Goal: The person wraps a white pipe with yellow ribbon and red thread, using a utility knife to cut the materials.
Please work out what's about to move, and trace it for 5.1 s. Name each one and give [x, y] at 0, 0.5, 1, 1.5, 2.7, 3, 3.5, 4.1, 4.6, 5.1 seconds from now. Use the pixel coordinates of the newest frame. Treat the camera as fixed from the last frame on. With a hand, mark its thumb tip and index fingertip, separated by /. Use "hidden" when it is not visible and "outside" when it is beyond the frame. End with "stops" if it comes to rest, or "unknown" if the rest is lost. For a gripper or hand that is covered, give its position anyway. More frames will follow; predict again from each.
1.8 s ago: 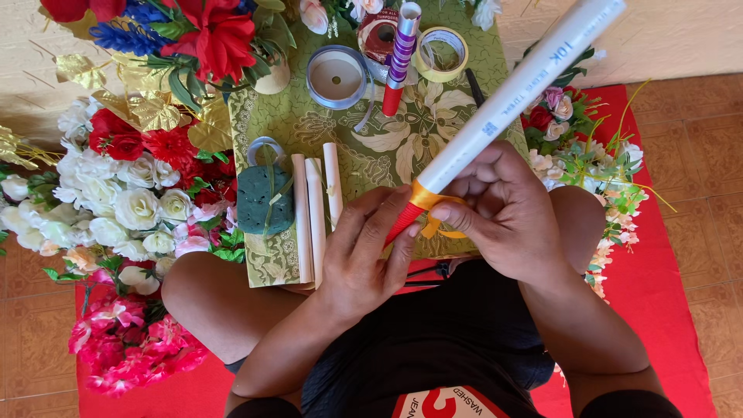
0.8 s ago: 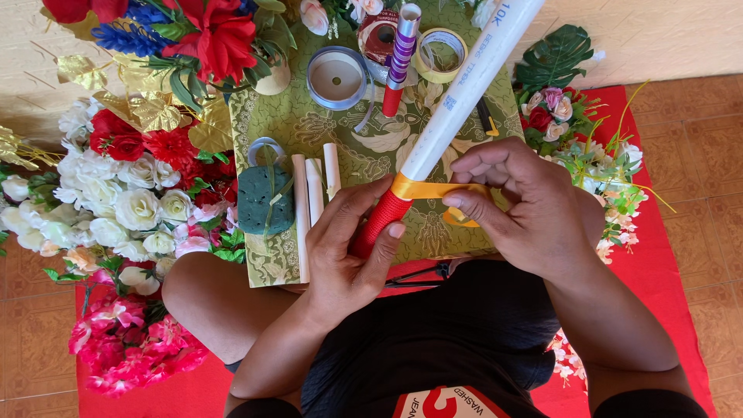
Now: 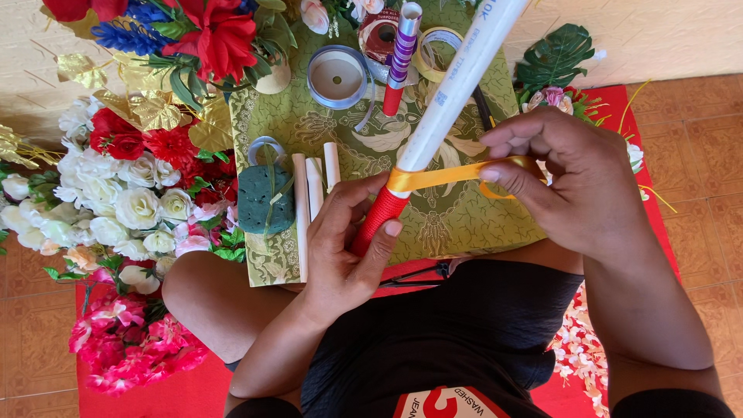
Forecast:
white pipe with red thread grip: [425, 142] [434, 148] [429, 142] [421, 137] [442, 147] [441, 146] [442, 144] [444, 145] [446, 145] [436, 143]
yellow ribbon: [459, 174] [464, 176] [467, 176] [466, 181] [422, 197] [430, 185] [436, 179] [438, 178] [437, 181] [425, 189]
left hand: [395, 222]/[385, 181] [400, 233]/[391, 179] [397, 224]/[391, 178] [398, 212]/[389, 170] [406, 203]/[400, 172] [401, 194]/[400, 171] [401, 193]/[397, 168] [406, 199]/[399, 170] [406, 196]/[390, 169] [398, 187]/[387, 161]
right hand: [480, 166]/[489, 141] [478, 169]/[472, 146] [489, 170]/[485, 154] [484, 184]/[482, 165] [433, 218]/[424, 168] [427, 198]/[431, 188] [435, 186]/[439, 185] [436, 179]/[435, 176] [440, 182]/[434, 180] [436, 199]/[429, 186]

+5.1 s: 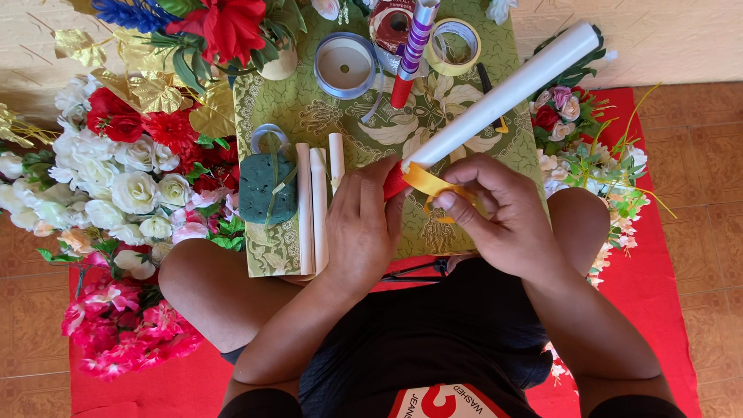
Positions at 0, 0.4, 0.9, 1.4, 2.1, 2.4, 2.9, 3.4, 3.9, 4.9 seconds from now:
white pipe with red thread grip: [448, 138] [446, 136] [438, 133] [433, 135] [442, 137] [445, 137] [450, 136] stops
yellow ribbon: [434, 186] [434, 188] [444, 178] [448, 185] [455, 175] [458, 176] [461, 177] [463, 179] [462, 182] [455, 179]
left hand: [406, 183]/[396, 155] [407, 189]/[396, 148] [411, 195]/[405, 153] [413, 194]/[401, 154] [415, 198]/[404, 159] [417, 199]/[411, 168] [422, 200]/[422, 174] [422, 202]/[430, 173] [420, 201]/[431, 175] [414, 204]/[425, 180]
right hand: [445, 196]/[439, 182] [419, 202]/[428, 176] [431, 177]/[438, 169] [428, 180]/[435, 178] [436, 171]/[437, 165] [435, 174]/[437, 169] [434, 174]/[436, 170] [435, 177]/[438, 173] [437, 179]/[438, 174] [448, 178]/[451, 162]

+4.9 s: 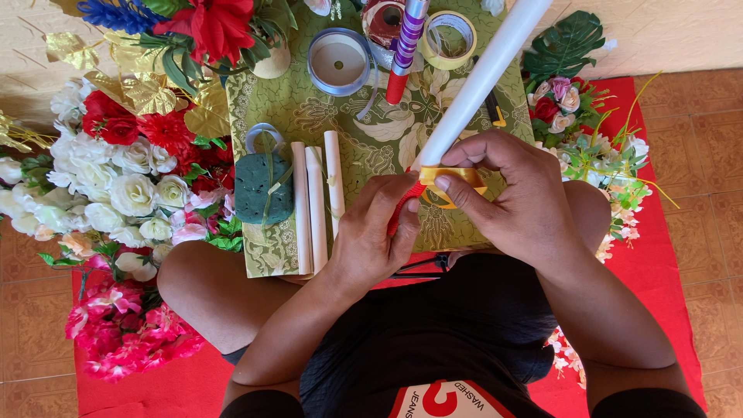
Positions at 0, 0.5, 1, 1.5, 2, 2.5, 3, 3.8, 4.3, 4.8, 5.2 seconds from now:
white pipe with red thread grip: [447, 131] [445, 136] [450, 141] [462, 148] [465, 150] [470, 153] [470, 148] [474, 144] [456, 142] [462, 146] [464, 145]
yellow ribbon: [450, 175] [449, 175] [449, 177] [439, 192] [439, 197] [440, 202] [439, 192] [438, 187] [433, 189] [442, 194] [440, 192]
left hand: [410, 201]/[420, 176] [409, 208]/[412, 181] [407, 211]/[410, 185] [423, 231]/[415, 194] [417, 234]/[413, 197] [412, 238]/[417, 204] [437, 254]/[418, 186] [442, 233]/[406, 177] [417, 222]/[405, 181] [422, 239]/[416, 185] [420, 244]/[419, 190]
right hand: [444, 174]/[446, 157] [440, 175]/[467, 162] [440, 182]/[472, 159] [445, 198]/[457, 180] [449, 198]/[452, 173] [451, 206]/[453, 158] [450, 196]/[452, 150] [447, 193]/[451, 148] [443, 189]/[450, 163] [450, 195]/[443, 154] [447, 193]/[438, 164]

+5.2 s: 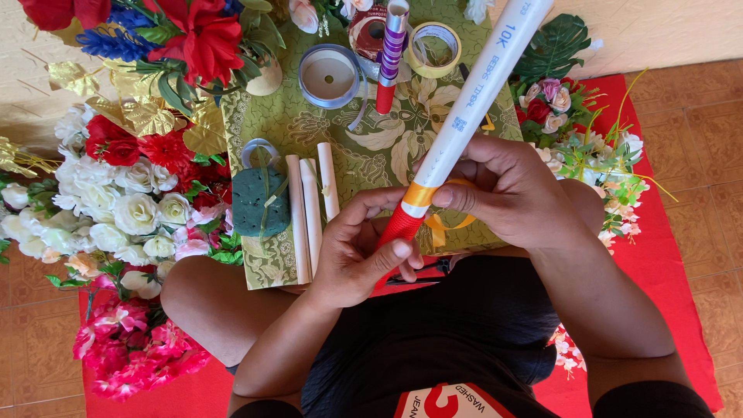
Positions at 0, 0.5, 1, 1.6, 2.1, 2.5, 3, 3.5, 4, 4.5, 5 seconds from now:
white pipe with red thread grip: [446, 150] [439, 141] [424, 137] [422, 135] [428, 141] [436, 148] [435, 143] [418, 149] [407, 148] [413, 149] [414, 151]
yellow ribbon: [426, 196] [416, 182] [424, 176] [427, 167] [419, 176] [419, 183] [412, 172] [398, 179] [409, 174] stops
left hand: [409, 247]/[406, 195] [412, 221]/[388, 180] [401, 218]/[384, 176] [398, 227]/[388, 176] [387, 235]/[393, 185] [381, 241]/[399, 200] [420, 239]/[355, 162] [398, 206]/[380, 183] [389, 200]/[374, 178] [396, 212]/[379, 181] [401, 224]/[385, 183]
right hand: [433, 197]/[423, 169] [423, 187]/[419, 158] [428, 179]/[424, 156] [427, 172]/[443, 147] [430, 179]/[470, 136] [433, 186]/[463, 107] [427, 172]/[457, 107] [406, 185]/[438, 116] [418, 177]/[442, 130] [424, 170]/[437, 143] [420, 173]/[435, 145]

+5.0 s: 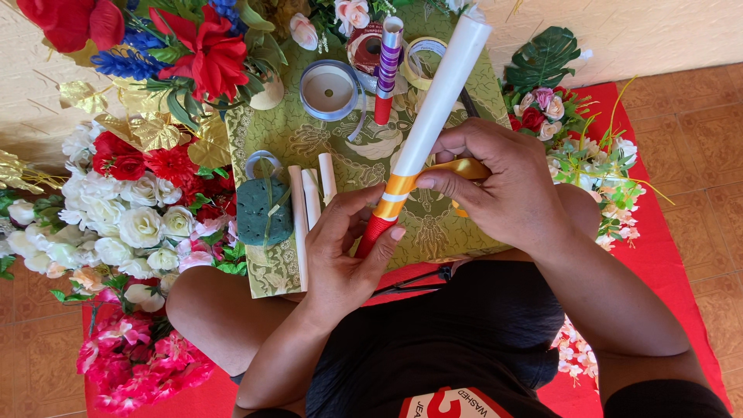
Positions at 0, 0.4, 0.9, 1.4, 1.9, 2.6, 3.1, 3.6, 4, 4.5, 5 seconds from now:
left hand: [399, 229]/[383, 190] [399, 236]/[379, 189] [397, 247]/[387, 197] [396, 248]/[395, 199] [412, 218]/[372, 184] [390, 210]/[371, 182] [393, 215]/[374, 183] [395, 217]/[379, 183] [398, 224]/[387, 183] [394, 232]/[395, 194] [417, 233]/[378, 167]
right hand: [416, 180]/[429, 154] [420, 177]/[428, 154] [424, 183]/[425, 161] [424, 188]/[415, 130] [408, 185]/[415, 145] [412, 181]/[417, 154] [411, 179]/[417, 154] [409, 178]/[414, 150] [411, 179]/[413, 153] [413, 185]/[407, 153] [409, 180]/[414, 149]

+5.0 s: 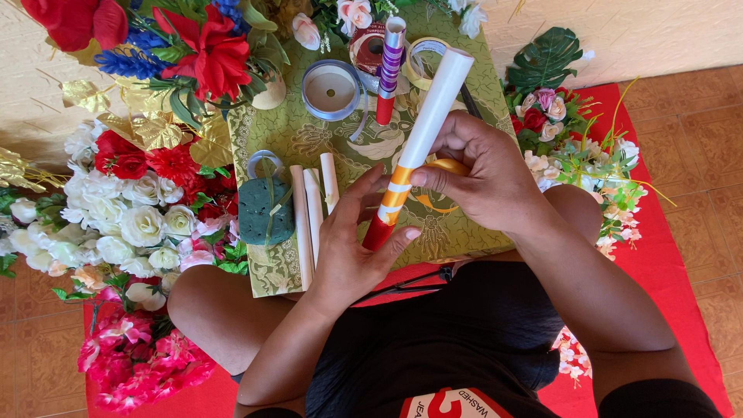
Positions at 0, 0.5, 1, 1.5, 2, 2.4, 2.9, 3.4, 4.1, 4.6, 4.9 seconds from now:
white pipe with red thread grip: [407, 164] [401, 163] [393, 159] [397, 163] [404, 166] stops
left hand: [418, 233]/[379, 166] [399, 209]/[383, 173] [395, 212]/[379, 167] [396, 223]/[386, 176] [391, 228]/[391, 184] [385, 229]/[393, 191] [413, 234]/[388, 167] [399, 207]/[383, 171] [399, 225]/[386, 181] [397, 225]/[387, 174] [395, 225]/[387, 174]
right hand: [411, 180]/[416, 149] [400, 183]/[408, 154] [412, 171]/[417, 144] [411, 173]/[419, 145] [411, 179]/[414, 141] [412, 181]/[403, 144] [409, 180]/[412, 143] [397, 179]/[400, 150] [410, 173]/[412, 154] stops

